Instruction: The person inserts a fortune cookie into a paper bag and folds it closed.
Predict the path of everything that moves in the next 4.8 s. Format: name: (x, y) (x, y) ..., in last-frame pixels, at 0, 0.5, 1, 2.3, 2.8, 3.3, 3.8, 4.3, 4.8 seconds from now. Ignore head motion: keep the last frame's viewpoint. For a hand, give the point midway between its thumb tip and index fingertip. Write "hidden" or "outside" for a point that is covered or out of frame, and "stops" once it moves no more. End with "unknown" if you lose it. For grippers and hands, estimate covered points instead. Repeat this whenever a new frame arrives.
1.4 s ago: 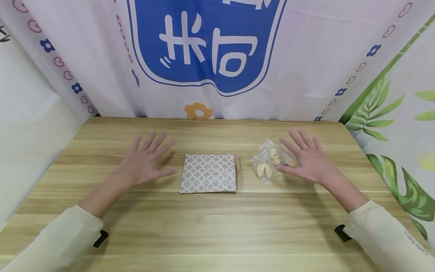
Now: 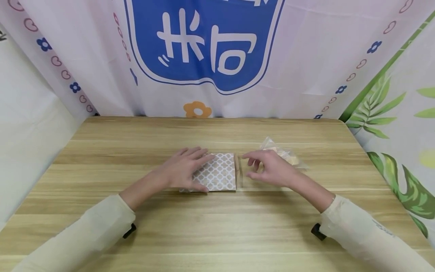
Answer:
left hand: (206, 172) (209, 172) (208, 171) (215, 171) (214, 169) (215, 170) (215, 170) (216, 169) (212, 168)
right hand: (238, 166) (231, 170) (230, 169) (228, 171) (229, 169) (227, 168) stops

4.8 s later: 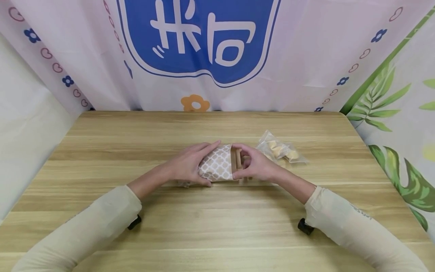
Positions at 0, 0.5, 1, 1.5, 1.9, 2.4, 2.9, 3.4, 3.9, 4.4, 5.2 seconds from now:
right hand: (226, 160) (228, 159) (233, 155) (240, 150) (252, 144) (259, 145) (255, 152) (250, 158) (250, 157) (248, 157) (252, 155)

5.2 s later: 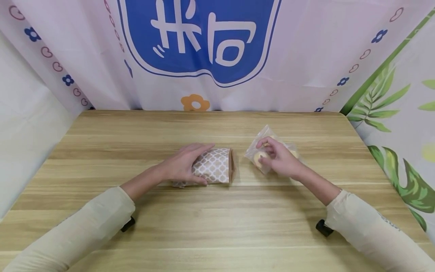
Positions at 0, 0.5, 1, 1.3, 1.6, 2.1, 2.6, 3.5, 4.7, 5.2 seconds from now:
wrapped fortune cookie: (260, 159) (258, 160) (257, 160) (255, 160) (252, 160) (248, 161) (247, 161) (245, 161) (239, 164) (236, 166)
right hand: (252, 155) (249, 156) (247, 156) (246, 155) (246, 156) (242, 158) (242, 157) (239, 158) (235, 159) (233, 163)

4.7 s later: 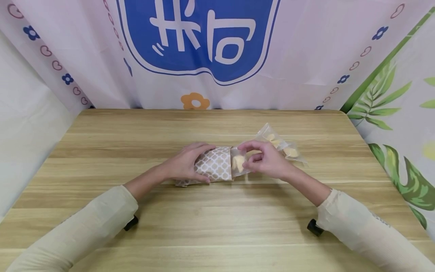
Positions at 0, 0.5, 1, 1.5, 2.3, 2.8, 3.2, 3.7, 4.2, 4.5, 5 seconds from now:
right hand: (234, 158) (233, 162) (232, 160) (231, 161) (229, 163) (227, 162) (227, 161) (230, 161) (237, 159) (240, 157) (248, 145)

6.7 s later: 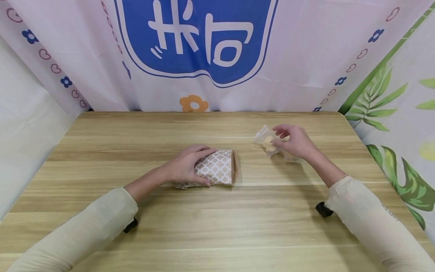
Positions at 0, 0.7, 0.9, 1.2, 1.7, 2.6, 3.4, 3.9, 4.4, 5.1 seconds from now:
wrapped fortune cookie: (269, 143) (267, 143) (265, 144) (264, 145) (264, 150) (265, 154) (262, 153) (258, 156) (253, 160) (249, 161)
right hand: (267, 137) (262, 135) (259, 136) (258, 137) (256, 146) (259, 150) (257, 150) (255, 154) (250, 157) (245, 158)

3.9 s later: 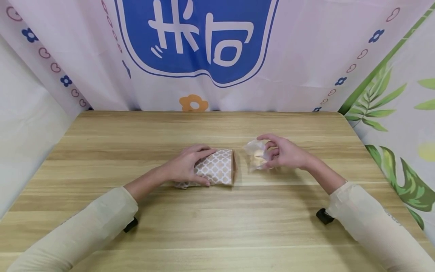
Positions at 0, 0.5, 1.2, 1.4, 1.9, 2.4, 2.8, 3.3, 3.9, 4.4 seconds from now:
wrapped fortune cookie: (258, 156) (253, 160) (249, 161) (246, 162) (246, 162) (243, 163) (241, 164) stops
right hand: (255, 153) (250, 156) (245, 158) (243, 158) (242, 159) (241, 161) (237, 161) stops

